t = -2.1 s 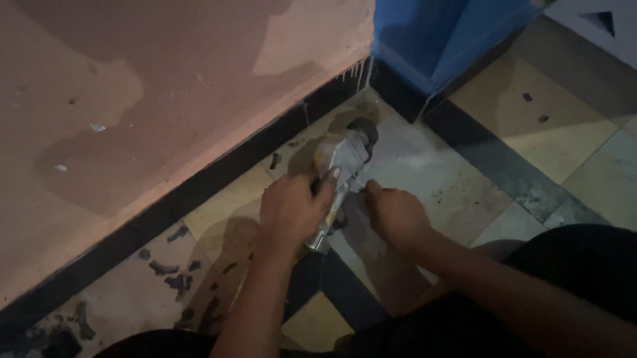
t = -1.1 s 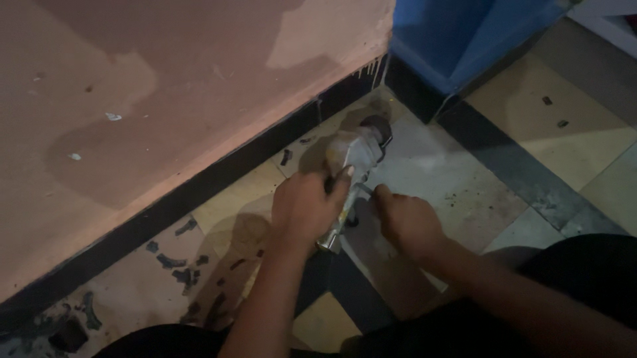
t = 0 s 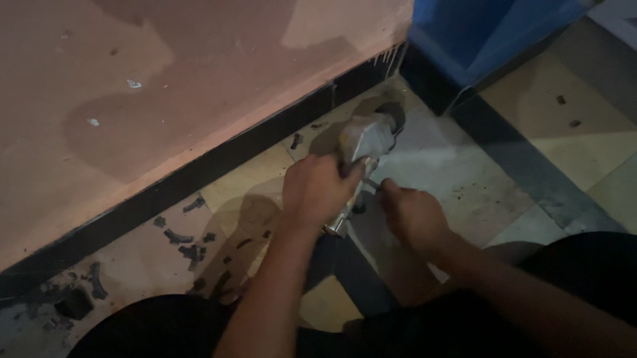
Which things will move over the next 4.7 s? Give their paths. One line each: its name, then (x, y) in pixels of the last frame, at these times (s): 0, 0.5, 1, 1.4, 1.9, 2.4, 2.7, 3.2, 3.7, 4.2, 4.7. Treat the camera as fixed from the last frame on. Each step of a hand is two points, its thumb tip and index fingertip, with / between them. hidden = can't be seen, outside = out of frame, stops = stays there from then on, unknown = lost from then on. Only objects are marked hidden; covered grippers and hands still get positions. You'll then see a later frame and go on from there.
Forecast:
thin orange-handled tool: (395, 198) (393, 210) (388, 215) (396, 202) (390, 217) (392, 204) (394, 202) (397, 199) (403, 218) (405, 213) (406, 211)
right hand: (383, 206)/(385, 202) (382, 219)/(383, 205) (383, 220)/(379, 209) (384, 217)/(383, 203) (383, 222)/(381, 210) (387, 224)/(387, 208) (386, 217)/(386, 207) (381, 206)/(382, 197) (373, 213)/(377, 205) (365, 212)/(377, 209) (372, 219)/(377, 211)

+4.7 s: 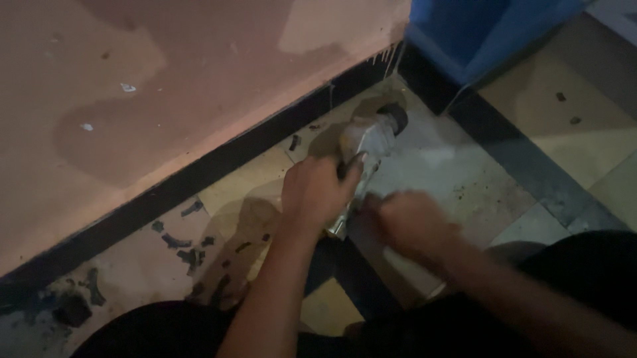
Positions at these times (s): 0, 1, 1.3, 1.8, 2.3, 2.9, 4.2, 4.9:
thin orange-handled tool: (405, 214) (393, 215) (395, 212) (389, 222) (388, 221) (399, 201) (390, 222) (395, 210)
left hand: (363, 168)/(333, 188) (363, 167)/(334, 183) (364, 169)/(334, 185) (365, 165)/(332, 182) (364, 165)/(332, 181) (360, 163)/(332, 182) (359, 165)/(337, 184) (361, 161)/(337, 174)
right hand: (371, 223)/(376, 215) (373, 215)/(374, 203) (371, 214)/(378, 211) (367, 218)/(378, 215) (372, 230)/(372, 212) (374, 205)/(384, 208) (371, 225)/(377, 223) (376, 216)/(379, 204)

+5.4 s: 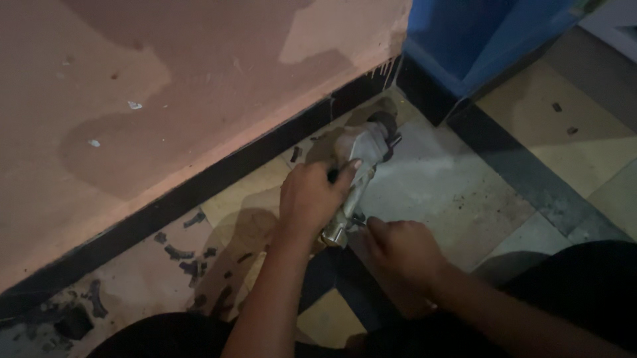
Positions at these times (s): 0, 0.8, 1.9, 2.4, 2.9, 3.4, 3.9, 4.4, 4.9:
thin orange-handled tool: (391, 232) (394, 225) (397, 221) (391, 231) (394, 215) (390, 223) (388, 221) (397, 211) (397, 225)
left hand: (362, 166)/(334, 188) (359, 165)/(336, 186) (358, 167)/(335, 188) (360, 166)/(335, 192) (359, 166)/(337, 188) (358, 165)/(338, 181) (357, 166)/(340, 174) (357, 167)/(339, 183) (363, 165)/(342, 175)
right hand: (370, 227)/(380, 228) (370, 228)/(378, 228) (371, 217)/(381, 222) (371, 231)/(376, 227) (368, 219)/(378, 223) (364, 220)/(370, 227) (367, 220)/(370, 214) (367, 217)/(371, 212) (359, 227)/(364, 215)

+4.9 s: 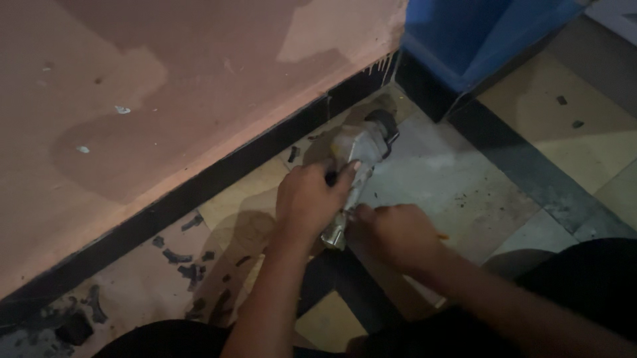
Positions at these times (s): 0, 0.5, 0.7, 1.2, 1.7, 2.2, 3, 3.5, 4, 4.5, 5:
thin orange-handled tool: (396, 224) (398, 215) (401, 216) (404, 209) (402, 212) (401, 215) (404, 213) (404, 217) (401, 210) (406, 207) (414, 198)
left hand: (360, 164)/(339, 175) (357, 169)/(337, 182) (357, 171)/(339, 183) (358, 168)/(338, 184) (360, 166)/(337, 179) (359, 168)/(339, 182) (359, 169)/(337, 183) (360, 167)/(339, 173) (357, 169)/(339, 188) (357, 169)/(335, 189) (360, 169)/(336, 180)
right hand: (358, 227)/(363, 214) (358, 221)/(366, 212) (356, 219)/(368, 213) (368, 209)/(377, 206) (362, 212)/(375, 212) (364, 218)/(370, 211) (364, 220)/(375, 211) (357, 217)/(372, 212) (358, 216)/(371, 209) (358, 211)/(375, 209) (367, 220)/(387, 214)

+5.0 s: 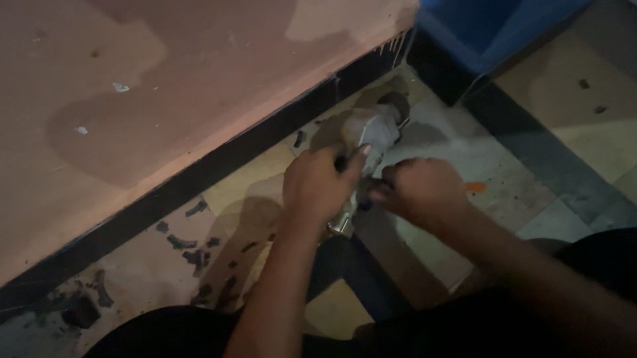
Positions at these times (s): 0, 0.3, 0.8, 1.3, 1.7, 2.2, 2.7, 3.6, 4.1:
thin orange-handled tool: (424, 184) (418, 187) (419, 189) (423, 177) (418, 174) (419, 167) (421, 166) (461, 155) (429, 169)
left hand: (369, 153)/(343, 165) (367, 155)/(345, 176) (368, 148)/(345, 154) (364, 150)/(343, 162) (367, 155)/(343, 169) (366, 151)/(345, 174) (366, 151)/(343, 170) (366, 153)/(342, 180) (364, 147)/(344, 168)
right hand: (375, 207)/(395, 201) (370, 204)/(391, 203) (370, 204)/(389, 197) (374, 196)/(397, 195) (374, 204)/(394, 193) (377, 199)/(386, 184) (375, 194)/(395, 188) (441, 156)/(443, 156) (394, 176)/(395, 171)

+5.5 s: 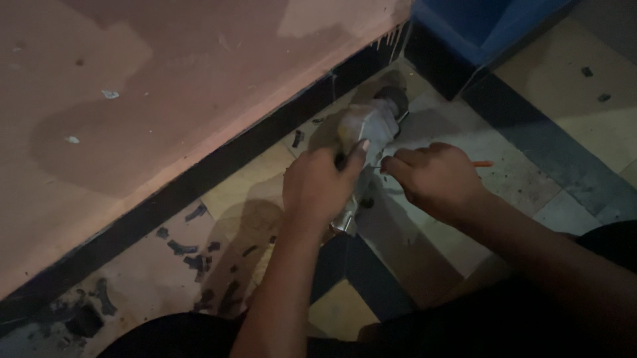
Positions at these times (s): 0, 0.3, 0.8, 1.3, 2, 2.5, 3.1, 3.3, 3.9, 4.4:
thin orange-handled tool: (431, 165) (424, 185) (424, 179) (429, 165) (429, 176) (427, 161) (425, 150) (430, 155) (422, 168) (423, 184)
right hand: (404, 176)/(392, 170) (398, 193)/(390, 183) (399, 182)/(394, 182) (402, 180)/(390, 173) (401, 180)/(388, 173) (404, 173)/(390, 167) (399, 169)/(391, 169) (401, 166)/(390, 168) (394, 181)/(389, 175) (391, 192)/(385, 187)

